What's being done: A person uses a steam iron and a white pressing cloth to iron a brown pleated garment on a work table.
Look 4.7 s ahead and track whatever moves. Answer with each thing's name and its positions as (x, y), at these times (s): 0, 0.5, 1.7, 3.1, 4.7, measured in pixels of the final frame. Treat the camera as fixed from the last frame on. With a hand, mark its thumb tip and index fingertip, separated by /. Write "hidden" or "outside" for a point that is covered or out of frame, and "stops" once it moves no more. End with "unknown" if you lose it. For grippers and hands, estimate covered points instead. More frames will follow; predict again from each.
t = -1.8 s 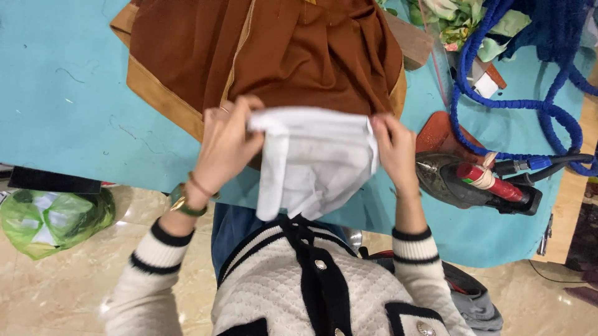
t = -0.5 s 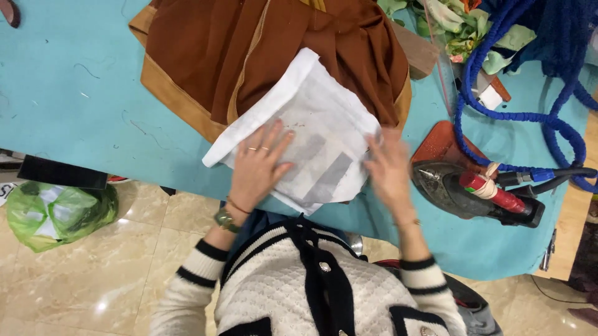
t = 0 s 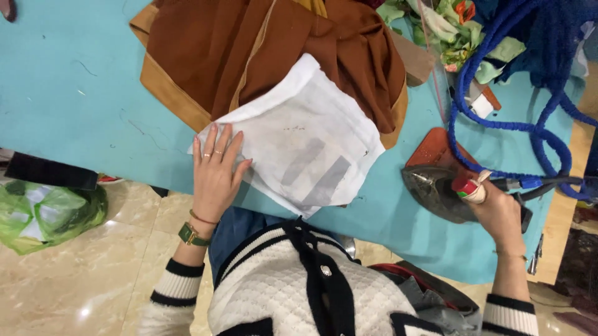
white pressing cloth: (299, 138) (288, 134) (285, 131) (295, 130) hidden
steam iron with red handle and blue hose: (462, 194) (322, 156) (331, 148) (284, 124) (472, 193)
left hand: (250, 160)/(242, 133) (228, 170)/(221, 152) (256, 165)/(244, 142) (229, 155)/(219, 136) unknown
right hand: (462, 196)/(471, 179) (304, 164)/(328, 145) (315, 159)/(337, 137) (242, 149)/(273, 121) (466, 164)/(478, 155)

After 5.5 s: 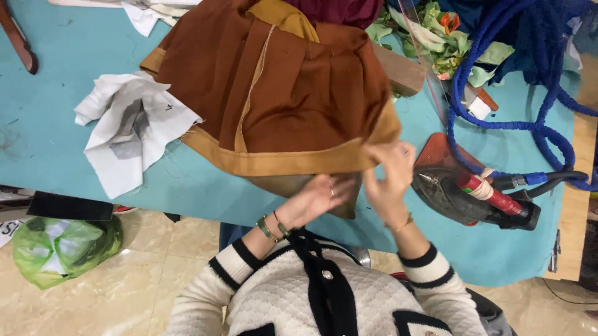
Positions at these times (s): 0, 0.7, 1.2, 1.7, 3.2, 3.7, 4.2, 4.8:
steam iron with red handle and blue hose: (470, 197) (470, 197) (470, 197) (470, 197) (460, 195) (460, 197) (328, 175) (323, 166)
brown pleated garment with tan hem: (278, 91) (259, 88) (270, 59) (305, 26) (287, 98) (284, 97) stops
left hand: (330, 183)/(340, 170) (175, 164)/(209, 143) (123, 78)/(155, 49) (188, 16)/outside (225, 169)/(224, 178) (215, 170)/(216, 173) (210, 175)/(220, 165) (204, 178)/(212, 167)
right hand: (369, 153)/(363, 144) (338, 136)/(304, 140) (435, 11)/(405, 4) outside (464, 177)/(477, 171) (457, 203)/(475, 193) (318, 184)/(337, 164) (311, 169)/(333, 151)

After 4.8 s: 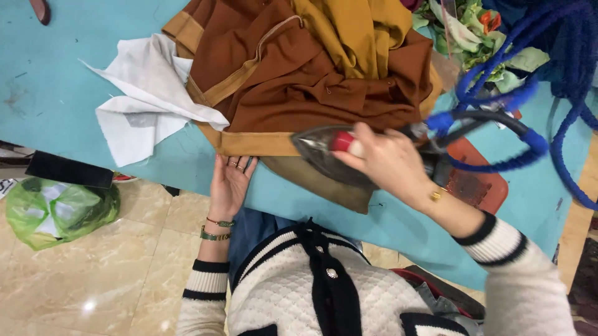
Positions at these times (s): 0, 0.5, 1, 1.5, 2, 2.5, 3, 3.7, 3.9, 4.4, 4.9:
steam iron with red handle and blue hose: (360, 156) (366, 163) (308, 156) (415, 173) (482, 207) (522, 200) (525, 203) stops
brown pleated garment with tan hem: (306, 77) (308, 77) (306, 75) (312, 78) (315, 80) (319, 76) (315, 83) (301, 81) (310, 80) (342, 38) (349, 11)
left hand: (218, 155)/(227, 145) (216, 155)/(229, 142) (191, 164)/(227, 140) (212, 165)/(237, 152) (265, 172)/(253, 161) (243, 144)/(244, 157) (134, 140)/(160, 104) (232, 152)/(241, 153) (236, 145)/(264, 135) (174, 24)/outside outside
right hand: (336, 158)/(361, 142) (350, 164)/(377, 147) (277, 153)/(300, 131) (392, 169)/(417, 155) (477, 189)/(478, 191) (494, 177)/(507, 167) (422, 154)/(402, 153) (421, 125)/(415, 128) (441, 133)/(431, 128) (557, 32)/(535, 13) outside/(579, 3)

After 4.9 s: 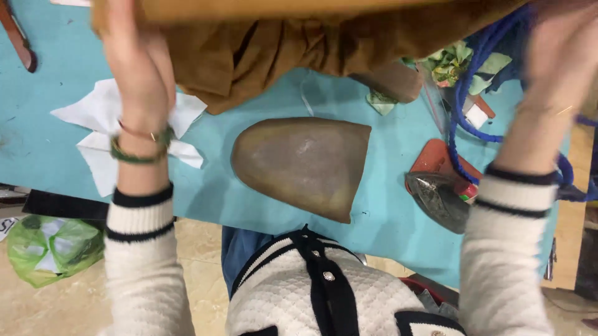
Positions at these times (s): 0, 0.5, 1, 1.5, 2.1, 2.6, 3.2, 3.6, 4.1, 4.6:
steam iron with red handle and blue hose: (453, 200) (453, 200) (453, 200) (460, 205) (315, 178) (304, 171) (333, 173) (293, 168) (403, 180) (461, 201)
brown pleated garment with tan hem: (299, 35) (290, 88) (291, 97) (287, 97) (286, 98) (283, 98) (282, 97) (281, 98) (284, 101) (288, 94)
left hand: outside (189, 132)/(200, 121) (195, 154)/(206, 143) (191, 161)/(205, 143) (192, 161)/(204, 149) (173, 166)/(199, 149) (171, 168)/(198, 150) (168, 171)/(200, 148) (176, 165)/(205, 143) (189, 149)/(206, 128)
right hand: (531, 36)/(499, 11) (434, 135)/(416, 126) (411, 173)/(404, 167) (454, 204)/(466, 187) (304, 172)/(323, 154) (288, 169)/(303, 147) (320, 174)/(340, 152) (265, 169)/(284, 147) (395, 171)/(415, 160) (465, 185)/(474, 183)

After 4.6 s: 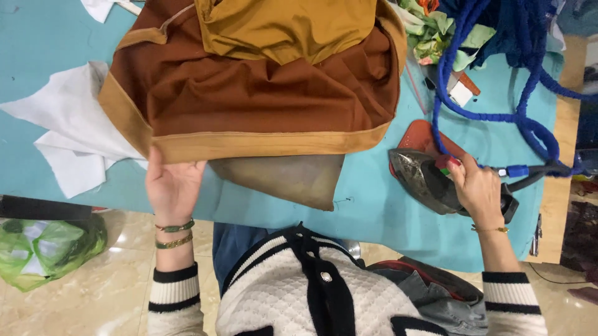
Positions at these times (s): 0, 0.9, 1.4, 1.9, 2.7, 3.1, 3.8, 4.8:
steam iron with red handle and blue hose: (447, 183) (451, 184) (451, 184) (451, 184) (451, 184) (451, 184) (451, 184) (386, 184)
brown pleated garment with tan hem: (260, 79) (239, 81) (238, 91) (258, 44) (237, 87) (239, 95) (233, 95) (228, 95)
left hand: (154, 143)/(173, 120) (178, 165)/(183, 165) (191, 148)/(205, 135) (93, 75)/(117, 43) (152, 139)/(170, 124) (153, 148)/(173, 133) (151, 154)/(176, 140) (176, 166)/(176, 177)
right hand: (450, 166)/(460, 163) (372, 103)/(362, 112) (397, 75)/(379, 80) (472, 54)/(449, 28) (392, 131)/(376, 129) (392, 132)/(380, 130) (318, 135)/(325, 138) (389, 173)/(402, 167)

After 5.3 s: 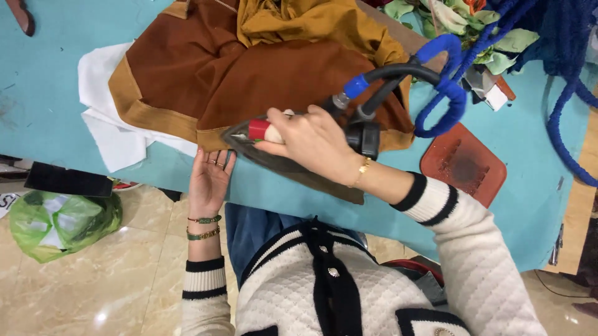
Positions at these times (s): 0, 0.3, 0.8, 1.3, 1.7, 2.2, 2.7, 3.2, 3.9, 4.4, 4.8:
steam iron with red handle and blue hose: (292, 143) (350, 146) (381, 157) (309, 147) (429, 159) (486, 181) (505, 170) stops
brown pleated garment with tan hem: (269, 77) (268, 75) (269, 73) (271, 73) (273, 75) (275, 77) (283, 74) (271, 71) (296, 9) outside (318, 47)
left hand: (198, 147)/(207, 148) (195, 148)/(205, 151) (194, 150)/(204, 158) (185, 153)/(205, 148) (205, 149)/(215, 158) (222, 143)/(221, 155) (180, 133)/(196, 115) (211, 141)/(223, 142) outside outside (219, 97)/(224, 80)
right hand: (257, 145)/(277, 124) (322, 151)/(342, 128) (367, 164)/(389, 142) (274, 152)/(292, 125) (411, 163)/(430, 147) (480, 172)/(492, 170) (439, 128)/(440, 113) (383, 94)/(408, 78) outside unknown

